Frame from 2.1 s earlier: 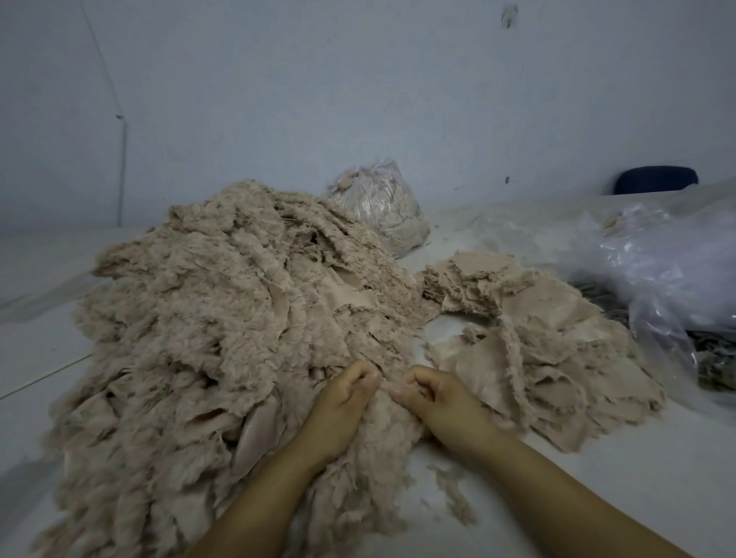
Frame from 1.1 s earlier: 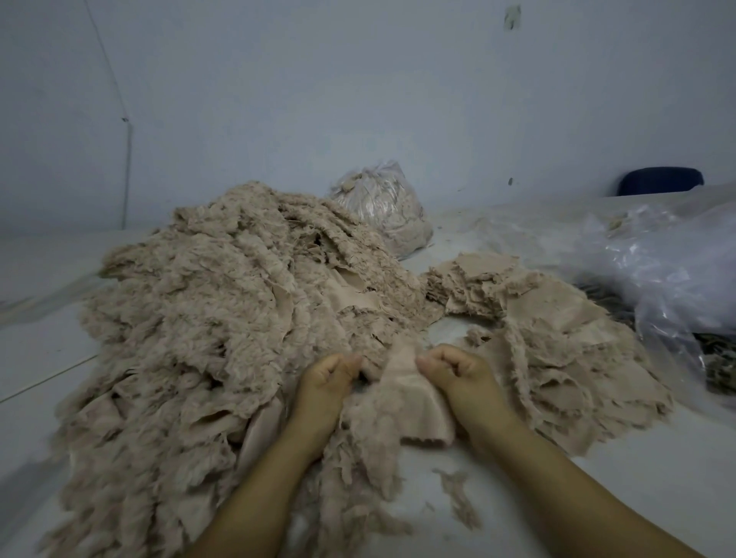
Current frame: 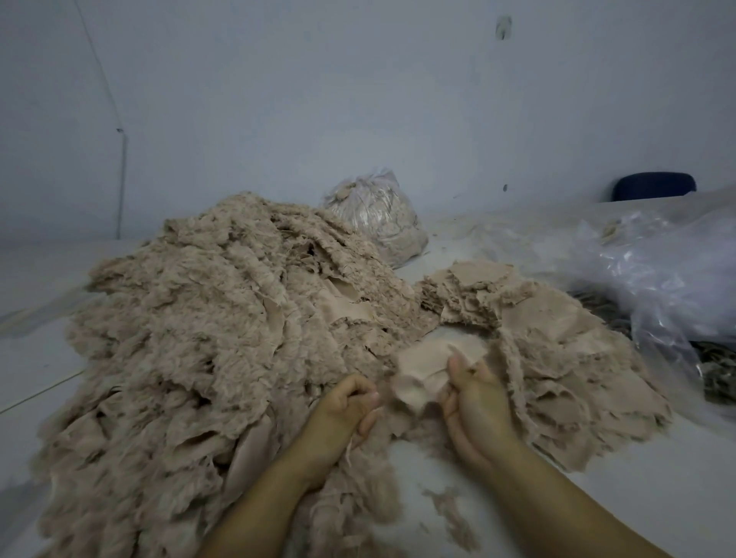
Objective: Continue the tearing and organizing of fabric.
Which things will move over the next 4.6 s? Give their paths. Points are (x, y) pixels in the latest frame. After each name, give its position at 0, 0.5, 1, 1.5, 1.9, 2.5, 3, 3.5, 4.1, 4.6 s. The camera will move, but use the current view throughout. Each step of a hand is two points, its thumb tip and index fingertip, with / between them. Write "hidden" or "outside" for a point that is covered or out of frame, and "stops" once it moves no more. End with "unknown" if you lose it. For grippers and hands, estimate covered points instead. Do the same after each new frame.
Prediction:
beige fabric piece: (435, 366) (415, 413) (490, 372) (481, 384) (497, 396) stops
beige fabric piece: hidden hidden hidden hidden hidden (377, 440) (401, 442) (345, 406) (393, 434) (404, 416)
left hand: (375, 394)/(376, 400) (382, 387)/(388, 396) (356, 379)/(361, 396) (382, 432)/(377, 429) (377, 419)/(374, 418) (369, 389)/(370, 400) (420, 470)/(416, 399) (346, 395)/(357, 391) (413, 399)/(402, 398) (331, 354)/(346, 367)
right hand: (446, 357)/(439, 342) (415, 363)/(402, 372) (502, 308)/(502, 321) (491, 367)/(485, 341) (426, 405)/(427, 377) (362, 419)/(375, 439) (410, 388)/(405, 403) (419, 383)/(407, 402) (392, 401)/(401, 421) (433, 366)/(429, 394)

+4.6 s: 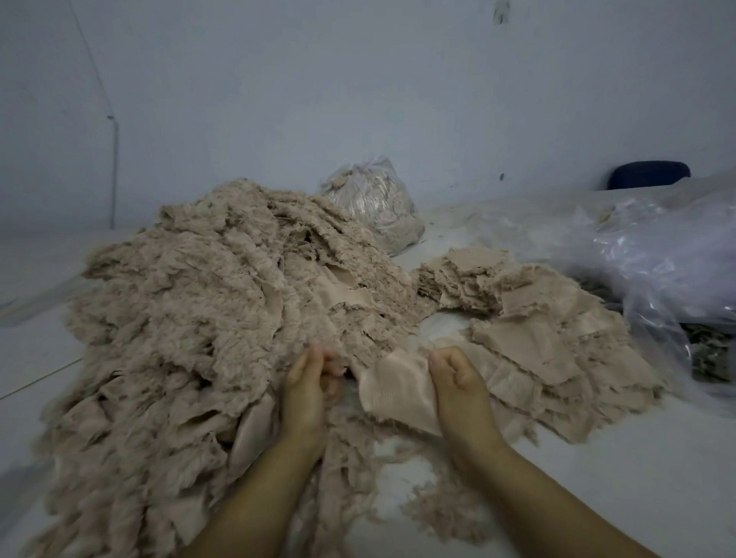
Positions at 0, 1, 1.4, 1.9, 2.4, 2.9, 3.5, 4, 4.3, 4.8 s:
beige fabric piece: (403, 391) (489, 349) stops
beige fabric piece: hidden (398, 410) (393, 389) (413, 395) (412, 393) (396, 403) (391, 414) (406, 394) (409, 408) (406, 389)
left hand: (330, 337)/(345, 350) (406, 393)/(404, 400) (361, 383)/(383, 370) (390, 401)/(375, 430) (364, 378)/(363, 398) (361, 354)/(369, 370) (382, 373)/(384, 391) (410, 392)/(407, 371) (412, 405)/(405, 410) (366, 357)/(386, 368)
right hand: (430, 348)/(426, 374) (392, 401)/(388, 404) (407, 369)/(417, 386) (433, 352)/(435, 363) (428, 349)/(418, 353) (402, 366)/(413, 389) (387, 379)/(398, 370) (410, 365)/(409, 377) (415, 355)/(416, 375) (444, 343)/(437, 371)

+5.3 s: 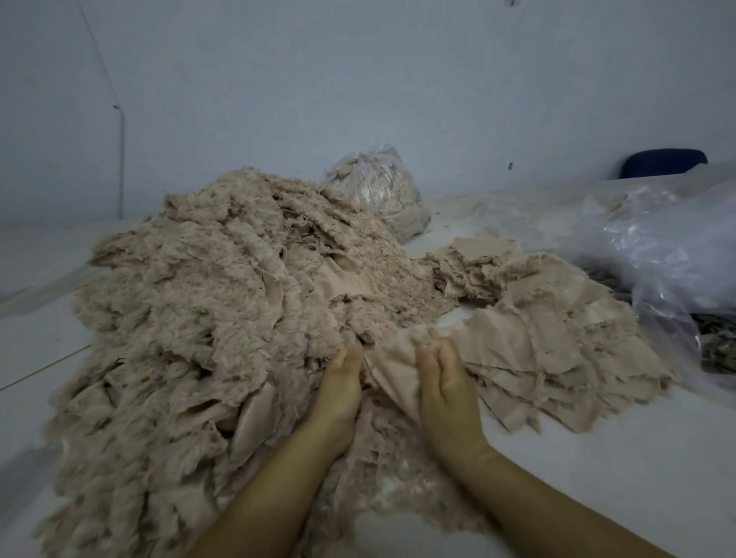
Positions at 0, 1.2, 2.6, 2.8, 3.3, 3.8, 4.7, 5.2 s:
beige fabric piece: (400, 366) (504, 358) stops
beige fabric piece: hidden (368, 338) (373, 363) (374, 368) (378, 379) (386, 380) (416, 403) (386, 382)
left hand: (358, 343)/(382, 355) (341, 349)/(349, 326) (348, 367)/(340, 365) (327, 363)/(336, 376) (364, 338)/(348, 339) (379, 358)/(393, 346) (421, 360)/(434, 374) (387, 343)/(399, 351)
right hand: (420, 343)/(415, 368) (369, 345)/(381, 304) (395, 354)/(386, 381) (387, 389)/(392, 396) (374, 343)/(391, 353) (396, 333)/(387, 345) (424, 335)/(399, 350) (455, 326)/(450, 354)

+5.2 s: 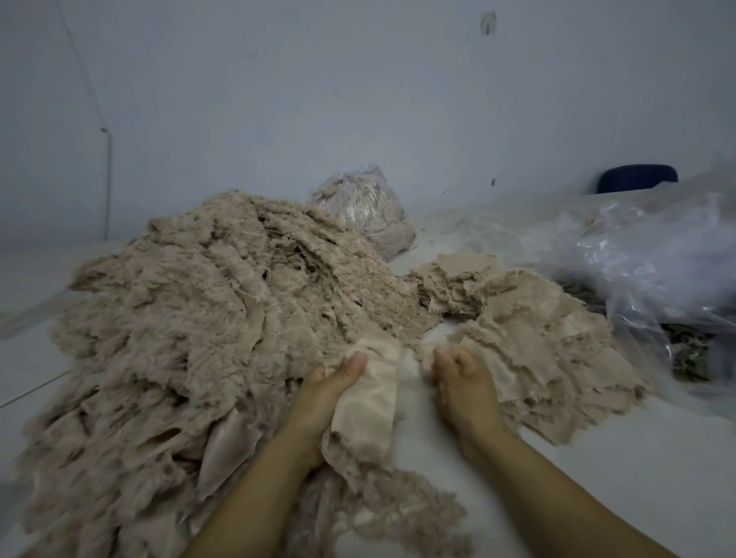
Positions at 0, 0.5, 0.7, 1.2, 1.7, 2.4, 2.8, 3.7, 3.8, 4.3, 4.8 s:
beige fabric piece: (368, 400) (356, 383) (325, 365) (372, 386) (509, 323) stops
beige fabric piece: hidden hidden hidden hidden (355, 400) (381, 424) (374, 434) (402, 408) (409, 394) (417, 374) (461, 379)
left hand: (369, 361)/(382, 368) (334, 340)/(345, 346) (304, 332)/(313, 334) (352, 351)/(363, 368) (354, 350)/(376, 369) (378, 358)/(390, 383) (373, 362)/(387, 379) (412, 384)/(420, 383) (405, 382)/(418, 380) (397, 373)/(402, 393) (325, 415)/(336, 410)
right hand: (437, 342)/(432, 370) (373, 428)/(384, 436) (383, 459)/(388, 455) (387, 382)/(385, 404) (400, 366)/(398, 381) (378, 382)/(377, 390) (360, 379)/(363, 400) (412, 350)/(412, 368) (437, 343)/(434, 359) (452, 326)/(453, 338) (343, 433)/(338, 397)

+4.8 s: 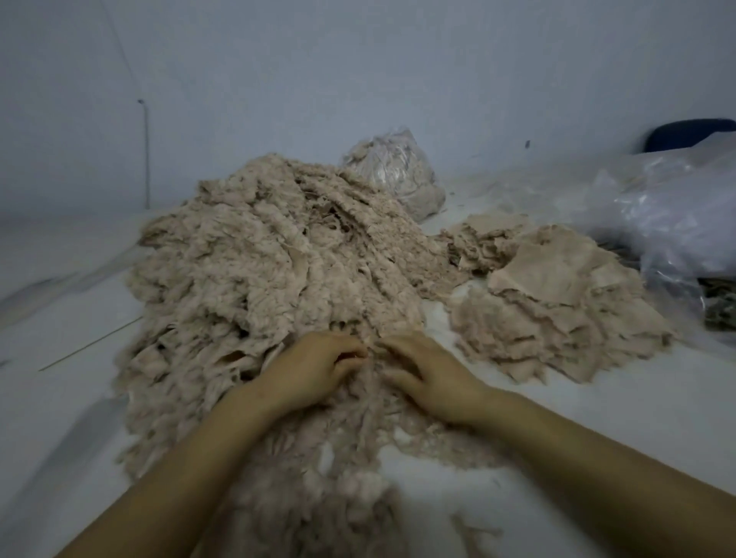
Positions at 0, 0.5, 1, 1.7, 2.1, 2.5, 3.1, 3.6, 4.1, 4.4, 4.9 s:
beige fabric piece: (373, 385) (361, 422) (335, 390) (378, 386) (406, 380) (406, 378) (394, 388) (396, 363) (375, 357) (348, 343) (447, 335)
left hand: (366, 352)/(375, 349) (345, 413)/(361, 392) (343, 361)/(342, 363) (374, 375)/(378, 378) (388, 354)/(397, 351) (392, 347)/(390, 347) (376, 326)/(382, 350) (368, 312)/(370, 332) (347, 299)/(350, 322) (318, 287)/(308, 296) (348, 312)/(368, 341)
right hand: (382, 367)/(376, 339) (370, 405)/(370, 407) (415, 360)/(419, 391) (424, 354)/(426, 352) (421, 366)/(430, 364) (438, 345)/(431, 352) (428, 353)/(427, 358) (405, 352)/(413, 365) (388, 368)/(405, 398) (384, 384)/(399, 421) (454, 302)/(454, 296)

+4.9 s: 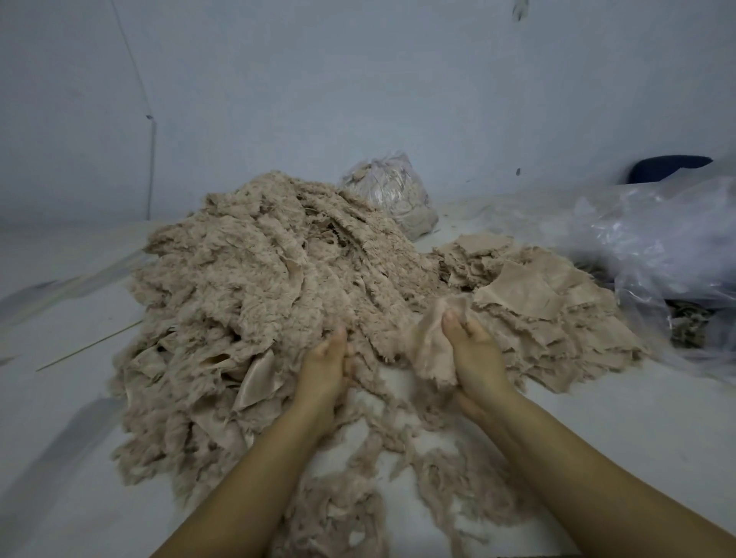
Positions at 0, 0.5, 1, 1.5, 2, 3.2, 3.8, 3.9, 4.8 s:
beige fabric piece: (435, 342) (443, 343) (416, 357) (460, 331) (474, 310) stops
beige fabric piece: hidden hidden hidden hidden hidden (295, 410) (353, 393) (352, 369) (382, 362)
left hand: (343, 317)/(361, 347) (362, 343)/(370, 380) (372, 318)/(381, 346) (344, 332)/(343, 363) (311, 380)/(325, 374) (300, 359)/(314, 371) (331, 441)/(338, 421) (362, 392)/(354, 350) (382, 323)/(393, 335)
right hand: (441, 312)/(442, 307) (435, 318)/(425, 323) (432, 327)/(421, 335) (473, 295)/(464, 307) (360, 401)/(355, 378) (363, 460)/(348, 454) (355, 381)/(367, 379) (360, 346)/(380, 365) (390, 344)/(396, 347)

